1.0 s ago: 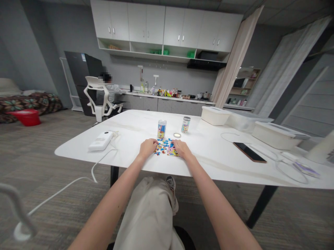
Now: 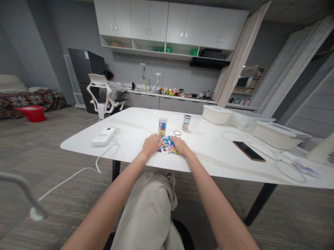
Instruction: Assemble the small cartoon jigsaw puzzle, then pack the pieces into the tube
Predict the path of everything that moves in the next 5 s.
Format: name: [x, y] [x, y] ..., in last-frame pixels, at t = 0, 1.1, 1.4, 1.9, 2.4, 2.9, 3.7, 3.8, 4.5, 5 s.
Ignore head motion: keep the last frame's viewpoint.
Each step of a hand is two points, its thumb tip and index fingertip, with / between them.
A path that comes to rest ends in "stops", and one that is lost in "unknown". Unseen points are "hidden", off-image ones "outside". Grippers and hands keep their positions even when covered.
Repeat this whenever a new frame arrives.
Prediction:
left hand: [161, 140]/[160, 140] [162, 141]/[161, 144] [164, 142]/[166, 144] [166, 146]/[168, 147] [168, 149]/[170, 148] [168, 149]/[171, 147] [169, 143]/[168, 144] [166, 142]/[167, 143] [171, 149]/[170, 149] [172, 149]/[169, 150]
right hand: [174, 142]/[169, 138] [178, 139]/[171, 138] [177, 139]/[170, 139] [176, 140]/[171, 144] [171, 147]/[170, 144] [171, 147]/[169, 145] [176, 145]/[172, 144] [178, 144]/[173, 143] [178, 143]/[174, 144] [176, 142]/[176, 141]

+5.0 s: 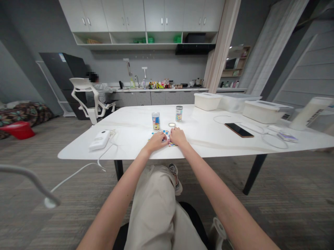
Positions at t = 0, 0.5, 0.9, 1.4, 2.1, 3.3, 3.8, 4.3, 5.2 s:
left hand: [168, 141]/[166, 142] [169, 142]/[167, 141] [169, 142]/[166, 142] [168, 142]/[166, 141] [169, 141]/[169, 140] [162, 135]/[164, 135] [157, 134]/[159, 133] [167, 140]/[167, 140] [167, 140]/[167, 138]

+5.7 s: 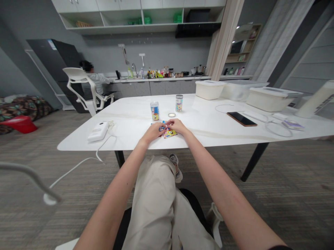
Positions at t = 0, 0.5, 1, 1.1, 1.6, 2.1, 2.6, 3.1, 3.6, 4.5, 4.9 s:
left hand: [166, 130]/[167, 129] [159, 126]/[162, 122] [164, 128]/[166, 125] [164, 128]/[166, 126] [152, 126]/[154, 125] [150, 125]/[153, 125] [152, 125]/[153, 126] [148, 125]/[149, 125] [162, 126]/[159, 125] [166, 128]/[164, 128] [162, 124]/[162, 127]

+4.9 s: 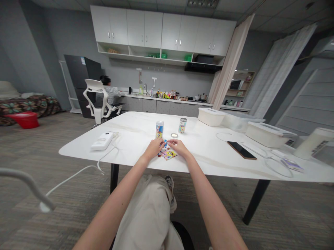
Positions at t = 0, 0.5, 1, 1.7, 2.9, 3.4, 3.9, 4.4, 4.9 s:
left hand: [165, 143]/[164, 146] [164, 143]/[164, 145] [153, 142]/[155, 141] [167, 152]/[166, 150] [164, 146]/[164, 146] [157, 142]/[159, 142] [163, 144]/[164, 146] [162, 144]/[164, 145] [161, 144]/[162, 145]
right hand: [168, 145]/[168, 143] [167, 146]/[164, 144] [165, 149]/[165, 147] [169, 148]/[170, 147] [165, 150]/[168, 151] [166, 149]/[168, 150] [165, 146]/[166, 148] stops

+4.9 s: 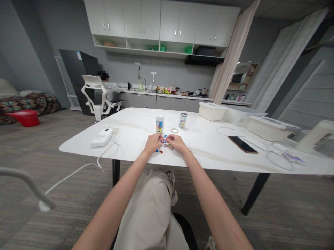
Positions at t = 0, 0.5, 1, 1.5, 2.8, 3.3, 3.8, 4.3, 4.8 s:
left hand: [161, 139]/[163, 140] [161, 139]/[163, 140] [161, 139]/[163, 140] [165, 138]/[165, 141] [157, 136]/[158, 138] [161, 139]/[159, 139] [168, 145]/[167, 144] [164, 144]/[166, 143] [162, 140]/[163, 141]
right hand: [167, 140]/[166, 141] [167, 140]/[166, 140] [167, 139]/[166, 140] [167, 139]/[167, 139] [172, 137]/[170, 137] [171, 140]/[169, 140] [170, 146]/[172, 145] stops

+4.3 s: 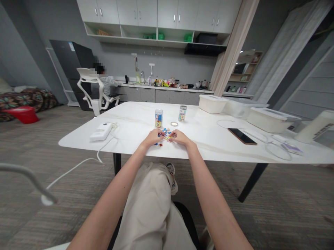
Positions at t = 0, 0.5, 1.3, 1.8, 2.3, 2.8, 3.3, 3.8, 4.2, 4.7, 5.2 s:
loose colorful jigsaw pieces: [165, 133] [165, 133] [165, 134] [161, 134] [159, 134] [160, 135] [159, 134] [159, 135] stops
left hand: [163, 137]/[165, 136] [161, 133]/[162, 134] [160, 133]/[162, 133] [161, 142]/[163, 139] [164, 143]/[165, 140] [166, 144]/[170, 141] [167, 144]/[170, 141] [167, 143]/[169, 142] stops
right hand: [169, 140]/[170, 137] [170, 139]/[169, 138] [170, 139]/[168, 136] [170, 136]/[168, 135] [173, 131]/[171, 132] [176, 133]/[174, 133] [170, 139]/[171, 137] [171, 134]/[169, 134] stops

